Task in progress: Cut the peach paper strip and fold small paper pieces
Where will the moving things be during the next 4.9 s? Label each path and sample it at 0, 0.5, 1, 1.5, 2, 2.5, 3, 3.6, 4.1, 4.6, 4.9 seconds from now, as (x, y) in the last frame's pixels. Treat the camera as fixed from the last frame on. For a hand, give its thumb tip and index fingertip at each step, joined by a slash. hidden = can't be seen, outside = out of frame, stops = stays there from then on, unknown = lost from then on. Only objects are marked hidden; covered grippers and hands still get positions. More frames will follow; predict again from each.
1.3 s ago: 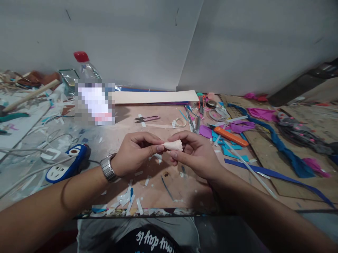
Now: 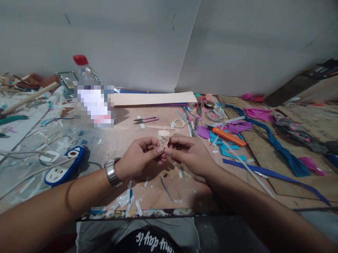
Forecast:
small rolled peach paper piece: (164, 138) (168, 143) (175, 159) (174, 147) (175, 148) (171, 145) (159, 116) (87, 139) stops
long peach paper strip: (153, 98) (153, 98) (153, 98) (153, 98) (153, 98) (153, 98) (153, 98) (153, 98) (153, 98) (153, 97) (164, 84)
left hand: (169, 149)/(162, 152) (170, 152)/(165, 157) (174, 169)/(168, 177) (164, 153)/(160, 161) (164, 154)/(161, 158) (161, 151)/(159, 156) (163, 150)/(160, 149) (170, 187)/(164, 179) (170, 187)/(167, 178) (171, 187)/(168, 179) (161, 144)/(164, 150)
right hand: (163, 152)/(164, 152) (161, 152)/(163, 151) (164, 175)/(166, 167) (162, 155)/(166, 149) (162, 156)/(166, 149) (163, 153)/(163, 141) (153, 122)/(152, 113) (88, 142)/(82, 136) (131, 110)/(132, 111) (152, 98)/(153, 101) (178, 82)/(177, 82)

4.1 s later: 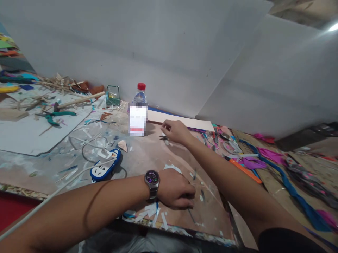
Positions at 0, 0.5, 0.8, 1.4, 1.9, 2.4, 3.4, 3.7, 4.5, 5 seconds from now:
long peach paper strip: (180, 119) (179, 121) (193, 113) (223, 167) (190, 176) (184, 179) (188, 175) (190, 176) (192, 176) (195, 179)
left hand: (195, 209)/(189, 199) (197, 209)/(192, 200) (193, 165)/(192, 172) (192, 156)/(195, 159) (192, 155)/(193, 151) (192, 172)/(196, 157) (192, 168)/(185, 153) (192, 174)/(190, 158) (194, 171)/(187, 156) (195, 160)/(185, 167)
right hand: (162, 128)/(161, 129) (177, 121)/(177, 123) (205, 115)/(203, 114) (221, 146)/(215, 150) (200, 156)/(196, 154) (189, 165)/(183, 157) (188, 165)/(185, 157) (189, 167)/(191, 159) (190, 165)/(196, 166) (191, 172)/(192, 165)

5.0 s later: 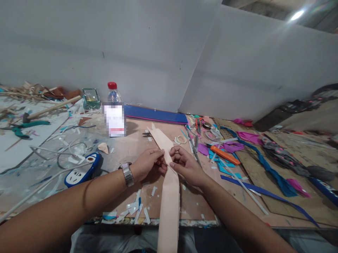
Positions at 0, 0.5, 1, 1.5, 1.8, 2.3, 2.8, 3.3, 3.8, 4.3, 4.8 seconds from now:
long peach paper strip: (171, 169) (170, 164) (182, 134) (157, 74) (151, 143) (155, 152) (147, 151) (147, 157) (152, 158) (152, 153) (155, 152)
pink thread snips: (148, 134) hidden hidden hidden hidden hidden hidden hidden hidden hidden (189, 141)
left hand: (170, 150)/(164, 158) (167, 153)/(165, 159) (178, 128)/(170, 148) (203, 110)/(196, 126) unknown
right hand: (168, 163)/(170, 156) (169, 162)/(164, 151) (184, 128)/(185, 128) (193, 116)/(192, 114) (192, 123)/(191, 123) (172, 136)/(173, 135) (167, 129)/(166, 127) (158, 134)/(158, 131) (163, 140)/(164, 135) (167, 139)/(168, 138) (186, 135)/(183, 136)

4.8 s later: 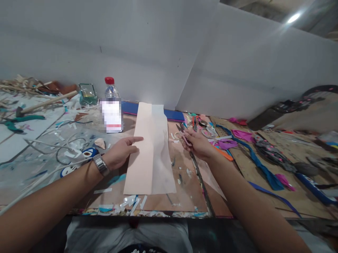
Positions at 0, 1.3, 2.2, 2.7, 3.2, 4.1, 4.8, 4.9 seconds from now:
long peach paper strip: (152, 148) (150, 138) (147, 131) stops
pink thread snips: (185, 137) (179, 146) (168, 180) (162, 190) (166, 190) (169, 186) stops
left hand: (141, 151)/(145, 139) (141, 150)/(140, 133) (147, 155)/(147, 140) (150, 151)/(148, 142) (149, 151)/(146, 142) (148, 153)/(146, 145) (148, 154)/(148, 148) (148, 155)/(148, 148)
right hand: (182, 132)/(180, 133) (179, 138)/(171, 142) (167, 169)/(159, 179) (161, 188)/(152, 192) (164, 197)/(146, 189) (174, 184)/(161, 194) (173, 184)/(165, 195) (173, 182)/(165, 195)

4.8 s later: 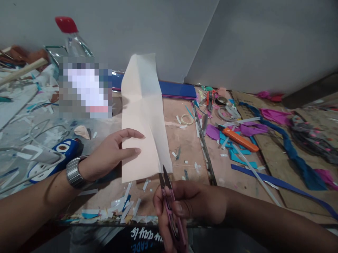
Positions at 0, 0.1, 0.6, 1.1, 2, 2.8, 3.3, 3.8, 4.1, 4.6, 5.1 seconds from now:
pink thread snips: (172, 205) (172, 205) (170, 202) (170, 200) (170, 198) (170, 197) (169, 194) stops
right hand: (175, 205)/(162, 216) (174, 202)/(162, 215) (173, 197)/(163, 211) (171, 197)/(166, 206) (169, 194)/(167, 204) (171, 193)/(164, 208) (171, 189)/(156, 210) (169, 187)/(166, 207) (170, 189)/(167, 208) (167, 185)/(167, 206) (168, 186)/(167, 209)

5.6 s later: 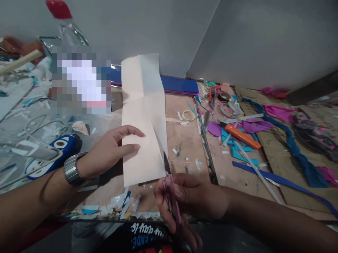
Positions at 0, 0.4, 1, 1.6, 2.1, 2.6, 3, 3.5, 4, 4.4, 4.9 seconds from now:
right hand: (171, 181)/(160, 204) (169, 200)/(153, 212) (172, 188)/(169, 208) (171, 188)/(169, 209) (173, 186)/(168, 206) (171, 185)/(169, 205) (171, 185)/(169, 205) (173, 186)/(164, 210) (173, 188)/(170, 210) (174, 190)/(171, 213) (172, 186)/(172, 209)

